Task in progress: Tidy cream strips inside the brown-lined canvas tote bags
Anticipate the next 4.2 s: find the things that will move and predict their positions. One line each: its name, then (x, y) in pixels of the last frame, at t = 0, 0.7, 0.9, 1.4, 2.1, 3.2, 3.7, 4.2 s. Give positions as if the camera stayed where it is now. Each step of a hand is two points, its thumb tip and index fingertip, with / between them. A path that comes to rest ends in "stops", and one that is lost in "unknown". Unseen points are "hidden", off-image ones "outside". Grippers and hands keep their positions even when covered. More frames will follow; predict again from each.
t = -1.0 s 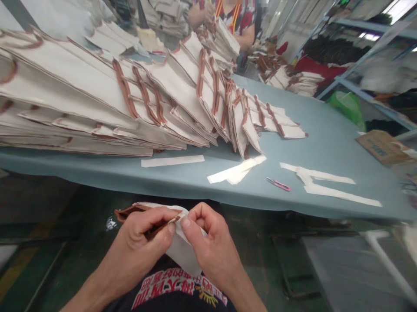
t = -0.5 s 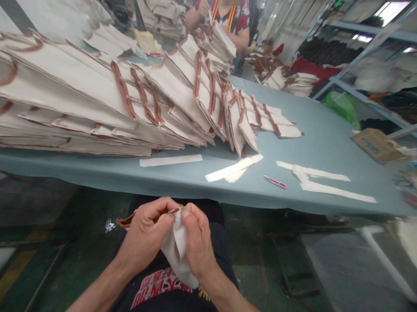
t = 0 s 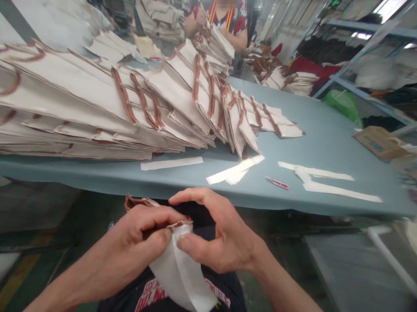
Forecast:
brown-lined cream canvas tote bag: (176, 256) (161, 266) (145, 266) (118, 271) (130, 267) (145, 244) (145, 211) (145, 243)
left hand: (170, 232)/(187, 239) (146, 239)/(155, 253) (140, 235)/(140, 251) (108, 238)/(104, 247) (137, 224)/(116, 248) (140, 236)/(144, 244) (165, 218)/(170, 211) (120, 255)/(150, 249)
right hand: (179, 236)/(173, 204) (166, 239)/(180, 244) (154, 240)/(150, 229) (112, 245)/(152, 230) (125, 246)/(151, 242) (137, 239)/(166, 242) unknown

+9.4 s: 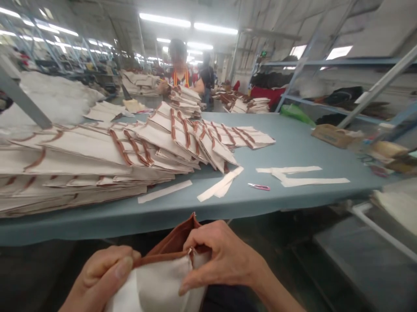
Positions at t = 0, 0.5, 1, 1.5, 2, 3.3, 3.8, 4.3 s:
brown-lined cream canvas tote bag: (163, 277) (165, 255) (171, 239) (169, 263) (185, 262) hidden (236, 255) (215, 259)
right hand: outside/(188, 265) (177, 251)/(195, 248) (202, 207)/(211, 212) (174, 227)/(190, 236) (192, 215)/(207, 227) (226, 230)/(222, 238) (259, 230)/(234, 247) (224, 251)/(229, 256)

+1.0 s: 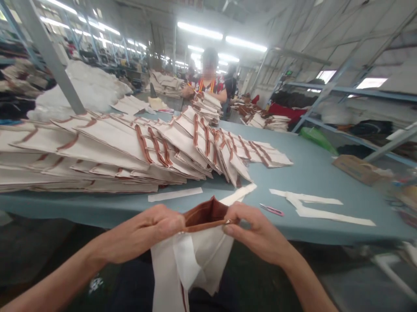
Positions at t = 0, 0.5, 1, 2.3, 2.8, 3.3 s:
brown-lined cream canvas tote bag: (190, 256) (185, 282) (201, 285) hidden (259, 291) (237, 292)
left hand: (182, 218)/(159, 243) (208, 222)/(184, 241) (211, 264)/(194, 248) unknown
right hand: (223, 224)/(230, 231) (193, 241)/(205, 254) (213, 233)/(223, 246) (242, 254)/(234, 261) (291, 269)/(252, 278) (254, 288)/(253, 293)

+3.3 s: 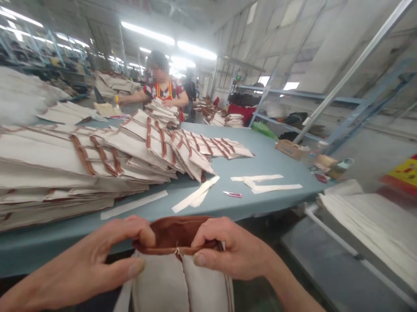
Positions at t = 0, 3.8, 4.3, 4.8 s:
brown-lined cream canvas tote bag: (181, 273) (171, 265) (160, 260) (136, 288)
right hand: (189, 262)/(195, 268) (140, 292)/(171, 274) (184, 227)/(176, 246) (144, 257)/(151, 267)

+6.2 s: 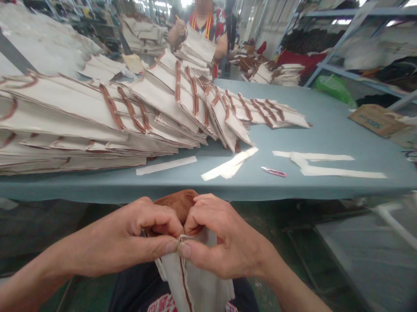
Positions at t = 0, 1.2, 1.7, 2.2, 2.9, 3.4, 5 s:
brown-lined cream canvas tote bag: (188, 264) (172, 262) (181, 251) (180, 255) (173, 257) (187, 245) (162, 254)
right hand: (179, 247)/(200, 246) (170, 231)/(175, 236) (177, 238)/(184, 240) (173, 239)/(184, 240) (178, 237)/(182, 251) (172, 262)/(193, 253) (164, 257)/(186, 262)

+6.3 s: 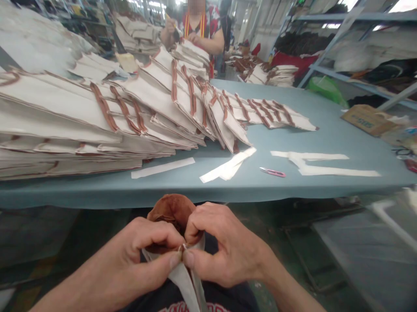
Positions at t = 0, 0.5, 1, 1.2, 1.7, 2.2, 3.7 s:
brown-lined cream canvas tote bag: (179, 258) (165, 264) (164, 266) (165, 268) (174, 260) (174, 258) (174, 264)
left hand: (176, 252)/(176, 270) (162, 254)/(157, 273) (147, 251)/(139, 268) (150, 248)/(143, 270) (158, 243)/(159, 258) (158, 241)/(164, 251) (159, 256)/(157, 274)
right hand: (184, 256)/(197, 254) (168, 258)/(179, 261) (170, 241)/(173, 255) (170, 249)/(173, 255) (174, 247)/(176, 251) (171, 247)/(180, 249) (176, 264)/(185, 267)

